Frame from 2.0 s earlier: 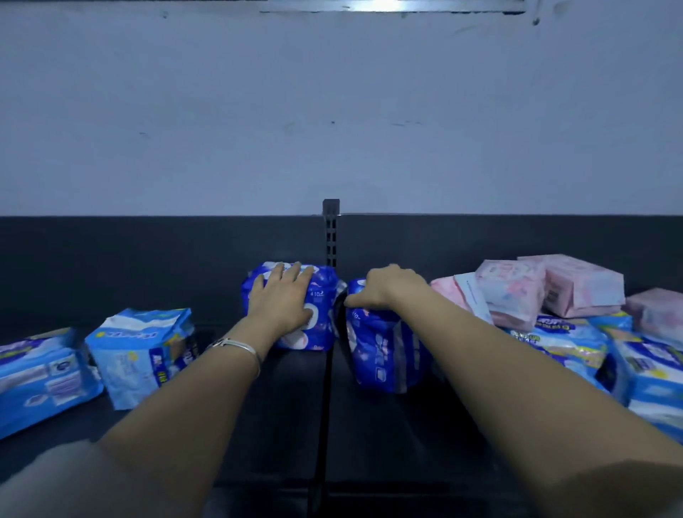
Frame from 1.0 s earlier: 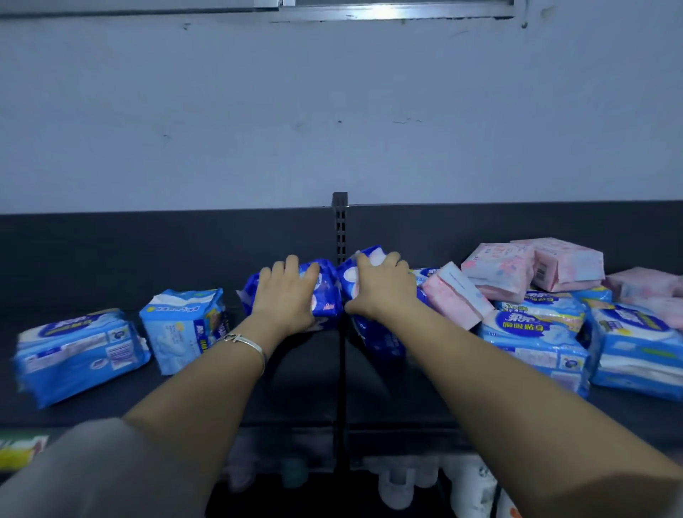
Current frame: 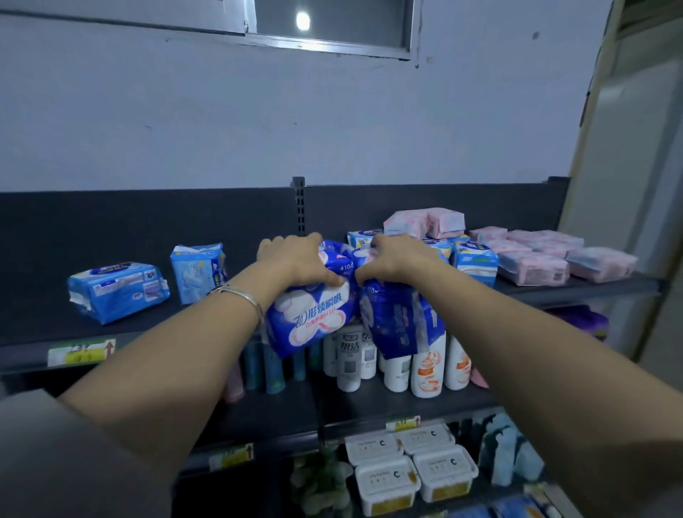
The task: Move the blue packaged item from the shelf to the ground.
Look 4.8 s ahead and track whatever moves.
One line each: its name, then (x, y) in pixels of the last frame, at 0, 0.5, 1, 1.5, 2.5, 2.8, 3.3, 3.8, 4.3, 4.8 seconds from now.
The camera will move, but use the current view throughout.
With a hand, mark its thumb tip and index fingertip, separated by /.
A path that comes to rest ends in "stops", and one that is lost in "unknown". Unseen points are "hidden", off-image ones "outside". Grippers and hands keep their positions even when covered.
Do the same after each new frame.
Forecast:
dark blue sanitary pad pack: (309, 301) (366, 456) outside outside outside outside outside hidden hidden hidden
dark blue sanitary pad pack: (397, 304) (456, 432) outside outside outside outside outside hidden hidden hidden
left hand: (346, 278)/(318, 250) (374, 412)/(325, 358) outside/(284, 510) outside outside outside outside (314, 368)/(310, 331) (312, 294)/(304, 262) (296, 263)/(292, 237)
right hand: (356, 279)/(372, 254) (400, 411)/(388, 352) outside/(343, 492) outside outside outside outside (380, 355)/(375, 315) (377, 280)/(367, 247) (341, 257)/(335, 230)

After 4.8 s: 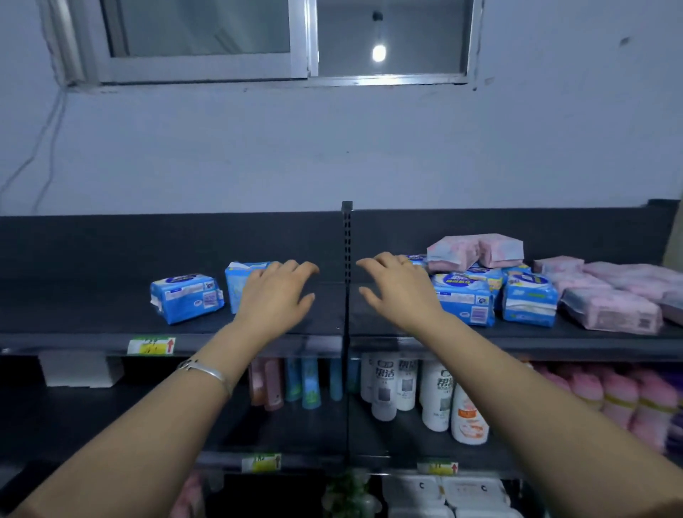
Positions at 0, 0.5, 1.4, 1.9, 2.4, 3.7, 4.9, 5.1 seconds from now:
light blue sanitary pad pack: (245, 285) (245, 285) (245, 285) (251, 289) (254, 293) (511, 425) outside outside
light blue sanitary pad pack: (464, 299) (457, 301) (372, 276) (305, 299) (303, 305) (567, 431) outside outside
left hand: (314, 287)/(315, 262) (395, 283)/(395, 264) (332, 276)/(328, 254) (251, 290)/(253, 258) (257, 303)/(257, 268) (529, 426)/(497, 374) outside outside
right hand: (359, 284)/(357, 257) (435, 296)/(436, 261) (372, 284)/(367, 242) (294, 308)/(301, 267) (295, 315)/(301, 277) (539, 422)/(565, 392) outside outside

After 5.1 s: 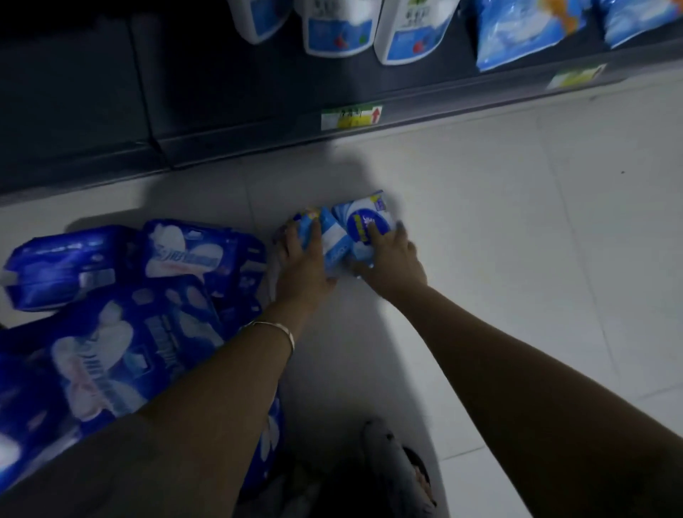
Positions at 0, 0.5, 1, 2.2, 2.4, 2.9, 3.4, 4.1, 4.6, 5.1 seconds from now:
light blue sanitary pad pack: (318, 239) (309, 210) hidden (423, 210) hidden hidden hidden hidden hidden hidden
light blue sanitary pad pack: (366, 226) (367, 219) (384, 222) (422, 217) hidden hidden hidden hidden hidden hidden
left hand: (333, 272)/(313, 215) (327, 248)/(320, 205) (342, 235)/(335, 189) (359, 208)/(354, 182) outside unknown
right hand: (352, 264)/(373, 217) (385, 241)/(384, 209) (409, 221)/(405, 173) (421, 204)/(422, 168) outside unknown

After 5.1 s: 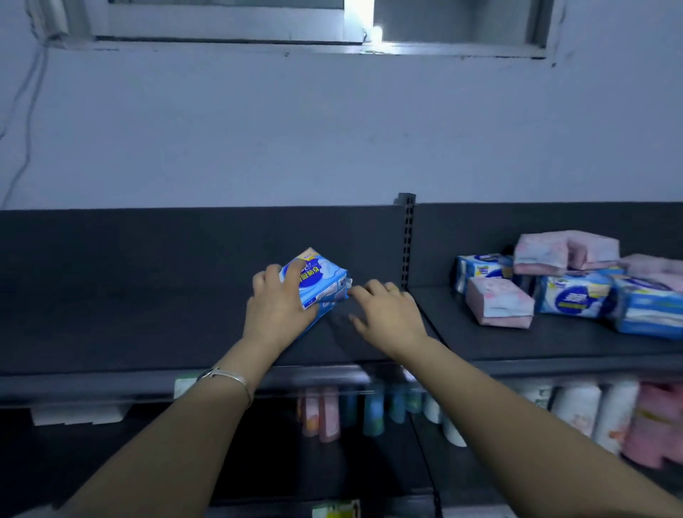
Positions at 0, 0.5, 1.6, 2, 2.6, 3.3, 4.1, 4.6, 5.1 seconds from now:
light blue sanitary pad pack: (315, 288) (548, 291) (623, 318) (646, 330) outside outside outside outside outside
light blue sanitary pad pack: (648, 305) (648, 305) (645, 296) outside outside outside outside outside outside
left hand: (315, 302)/(298, 259) (552, 306)/(532, 259) (634, 328)/(593, 293) (646, 349)/(601, 295) outside/(659, 398) outside outside outside outside
right hand: (349, 312)/(349, 286) (609, 304)/(609, 282) (625, 311)/(646, 294) (670, 317)/outside outside outside outside outside outside

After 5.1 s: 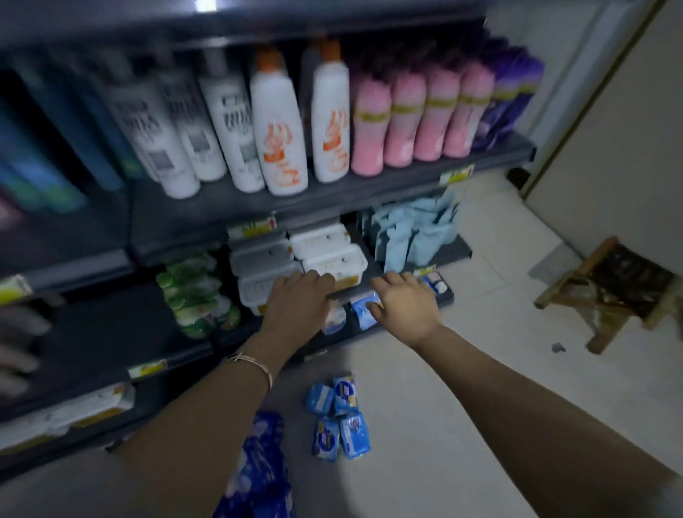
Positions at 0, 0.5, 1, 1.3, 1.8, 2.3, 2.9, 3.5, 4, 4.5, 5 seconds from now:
left hand: (329, 292)/(332, 277) (330, 42)/(335, 6) outside outside outside outside outside outside outside outside outside
right hand: (368, 299)/(372, 280) (405, 30)/outside outside outside outside outside outside outside outside outside outside

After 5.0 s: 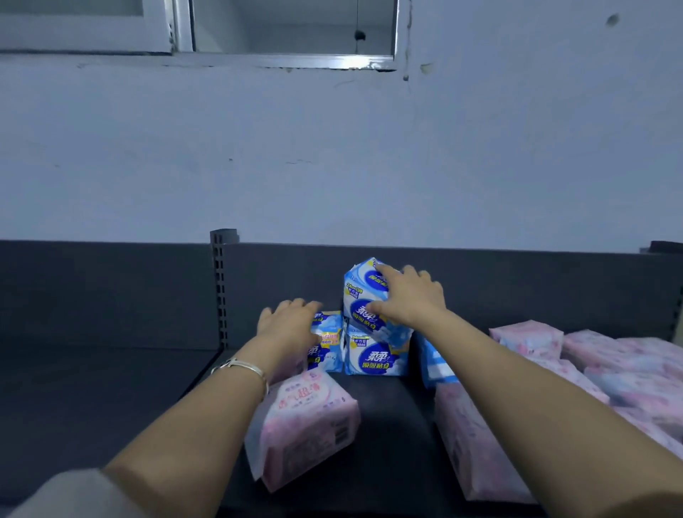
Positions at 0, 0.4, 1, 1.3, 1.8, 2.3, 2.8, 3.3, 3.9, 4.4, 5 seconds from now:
light blue sanitary pad pack: (376, 302) (373, 305) (375, 299) (395, 275) (379, 331) (654, 514) outside outside outside outside outside
light blue sanitary pad pack: (320, 342) (326, 344) (321, 331) (316, 303) (276, 342) outside outside outside outside outside outside
left hand: (319, 332)/(320, 298) (326, 358)/(330, 311) (322, 345)/(321, 305) (336, 299)/(300, 265) (308, 330)/(275, 283) (539, 501)/(463, 367) outside outside unknown
right hand: (365, 303)/(379, 262) (364, 300)/(359, 268) (366, 312)/(372, 261) (383, 286)/(414, 236) (357, 342)/(399, 281) outside/(672, 414) outside outside unknown

